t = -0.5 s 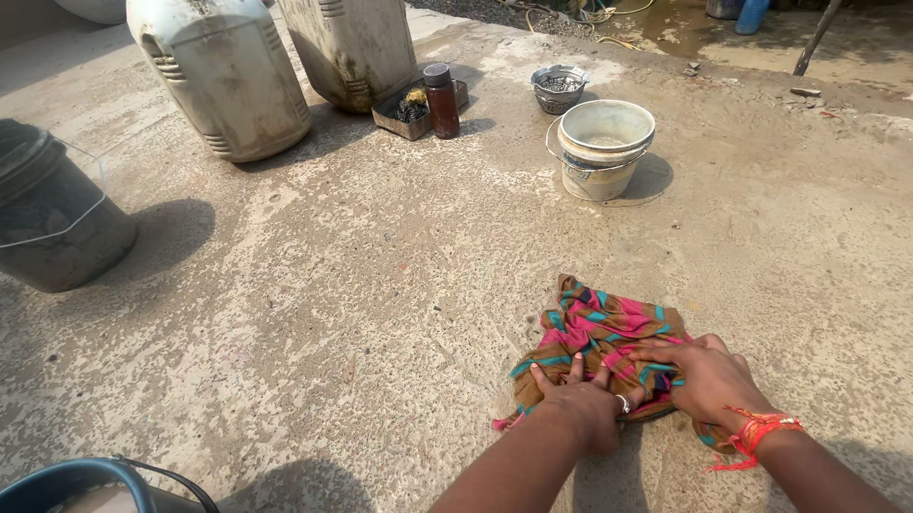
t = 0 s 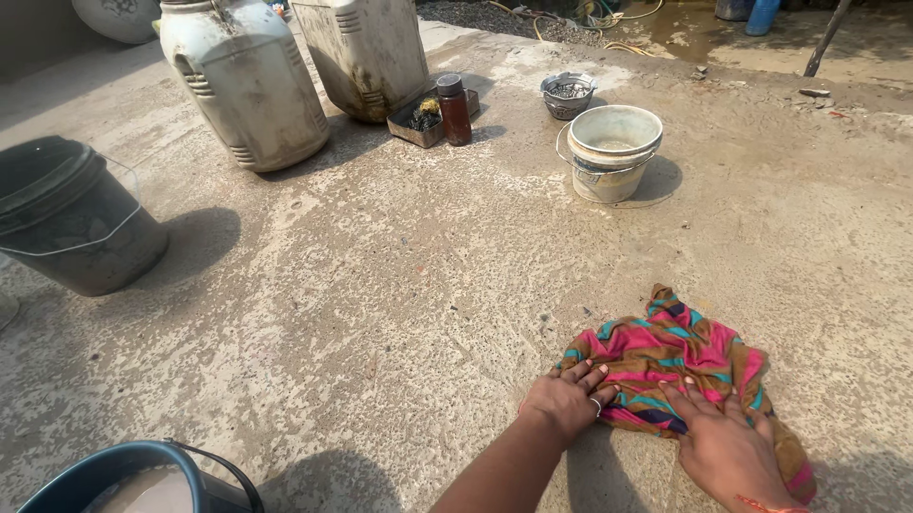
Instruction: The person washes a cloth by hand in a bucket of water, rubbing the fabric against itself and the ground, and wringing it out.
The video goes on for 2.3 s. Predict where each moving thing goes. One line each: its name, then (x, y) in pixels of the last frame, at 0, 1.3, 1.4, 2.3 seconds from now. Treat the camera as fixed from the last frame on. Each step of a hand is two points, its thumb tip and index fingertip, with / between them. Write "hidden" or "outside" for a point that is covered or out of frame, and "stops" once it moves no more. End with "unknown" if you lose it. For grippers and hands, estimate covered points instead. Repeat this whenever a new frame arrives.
brown cloth with pink and teal stripes: (673, 369) (519, 394) (535, 395) (606, 384)
left hand: (585, 414)/(614, 387) (479, 458)/(463, 423) (503, 458)/(489, 420) (538, 431)/(546, 411)
right hand: (687, 443)/(669, 384) (556, 476)/(514, 430) (585, 461)/(541, 413) (659, 423)/(643, 393)

